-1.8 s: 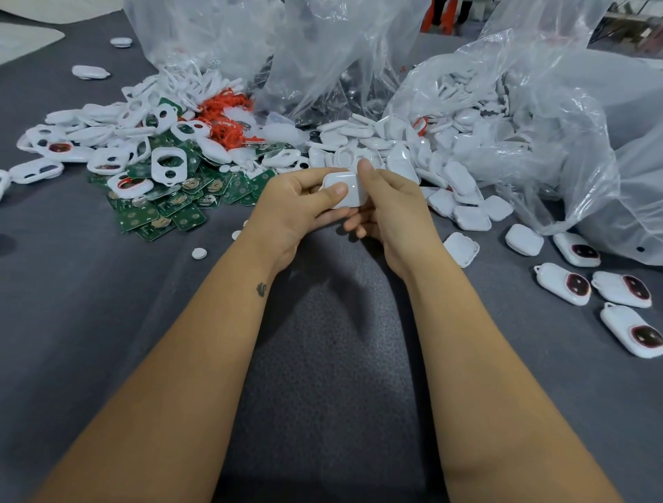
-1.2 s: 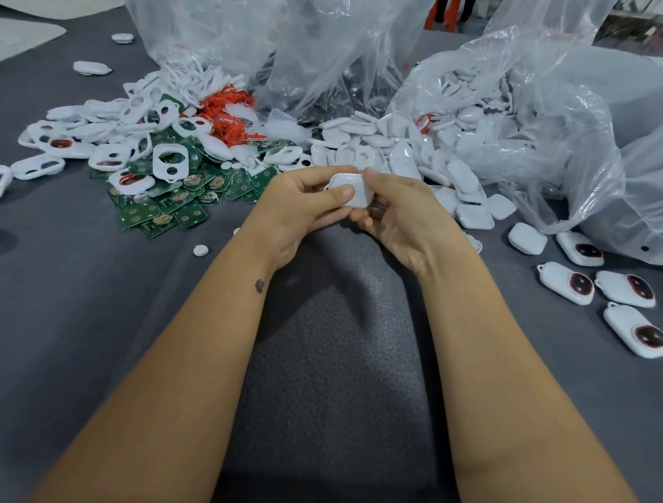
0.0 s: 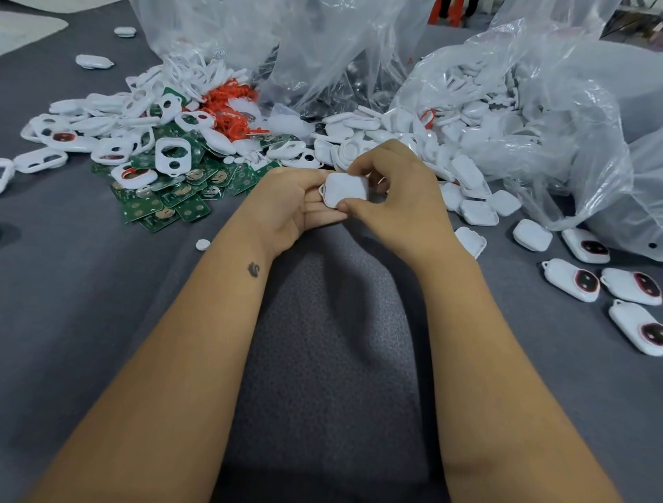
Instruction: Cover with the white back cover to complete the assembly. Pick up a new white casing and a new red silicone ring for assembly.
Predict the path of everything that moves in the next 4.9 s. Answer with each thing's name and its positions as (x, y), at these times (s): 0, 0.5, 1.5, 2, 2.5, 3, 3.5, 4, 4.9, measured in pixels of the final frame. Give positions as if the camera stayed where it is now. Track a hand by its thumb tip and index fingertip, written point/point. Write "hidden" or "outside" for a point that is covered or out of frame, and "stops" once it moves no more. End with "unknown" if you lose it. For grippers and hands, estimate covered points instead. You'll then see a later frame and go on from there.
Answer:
white plastic casing with loop: (342, 194) (342, 193) (346, 202) (346, 200) (341, 191) (335, 183) (325, 176) (339, 181) (348, 182)
white back cover: (346, 189) (345, 188) (350, 185) (351, 187) (352, 176) (351, 181) (371, 216) (366, 228) (366, 228)
left hand: (329, 179)/(348, 182) (326, 178)/(344, 184) (338, 175)/(351, 180) (335, 174)/(350, 179) (337, 173)/(348, 168) (339, 185)/(343, 166) (322, 181)/(321, 162) (319, 163)/(337, 161) (342, 185)/(350, 160)
right hand: (339, 205)/(350, 176) (348, 193)/(347, 160) (367, 169)/(359, 176) (365, 170)/(359, 173) (365, 151)/(371, 135) (364, 160)/(372, 142) (377, 190)/(373, 184) (363, 176)/(366, 177) (353, 176)/(362, 180)

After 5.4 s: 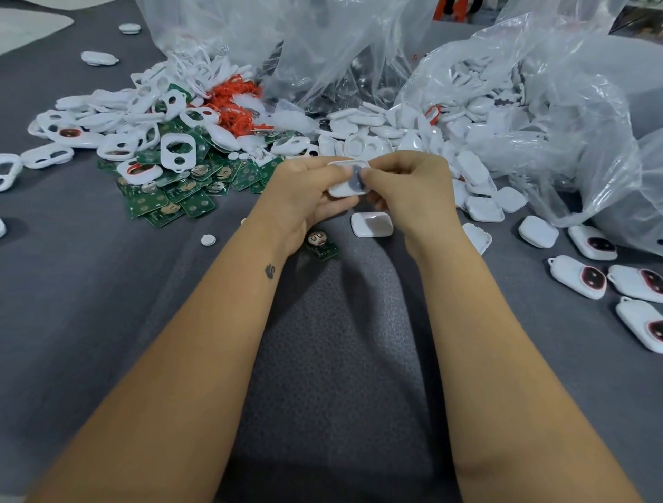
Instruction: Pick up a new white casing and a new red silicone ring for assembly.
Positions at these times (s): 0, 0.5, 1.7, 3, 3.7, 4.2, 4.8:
white plastic casing with loop: (348, 178) (315, 165) (344, 185) (342, 178) (331, 179) (342, 195) (346, 196)
white back cover: (372, 224) (372, 224) (372, 224) (372, 224) (377, 184) (347, 189) (348, 191)
green circuit board with coin battery: (320, 245) (318, 242) (360, 180) (343, 177) (333, 176) hidden hidden
left hand: (348, 172)/(355, 165) (310, 156)/(319, 149) (330, 180)/(359, 174) (346, 179)/(356, 169) (328, 163)/(340, 168) (323, 166)/(355, 182) (341, 189)/(358, 184)
right hand: (361, 174)/(362, 178) (313, 254)/(316, 234) (370, 171)/(361, 158) (386, 154)/(381, 171) (368, 196)/(376, 178) (339, 205)/(338, 165) (339, 206)/(336, 163)

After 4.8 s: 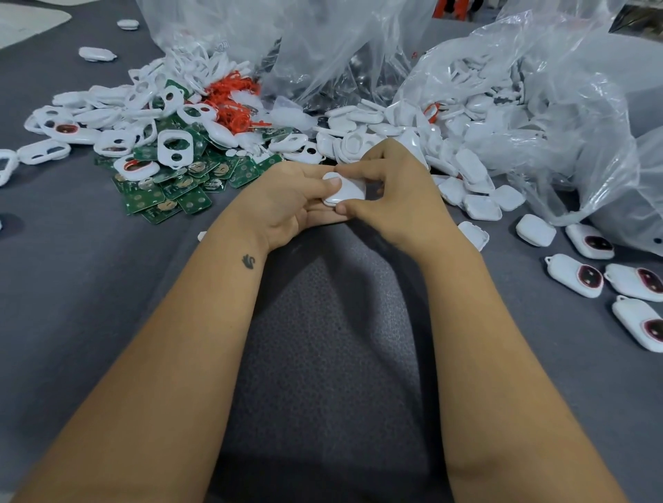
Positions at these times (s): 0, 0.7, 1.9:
white plastic casing with loop: (343, 193) (345, 183) (351, 177)
white back cover: (345, 188) (345, 175) (351, 174)
left hand: (339, 186)/(355, 181) (335, 167)/(351, 165) (344, 158)/(349, 161)
right hand: (336, 203)/(333, 160) (355, 174)/(354, 180) (363, 153)/(351, 155)

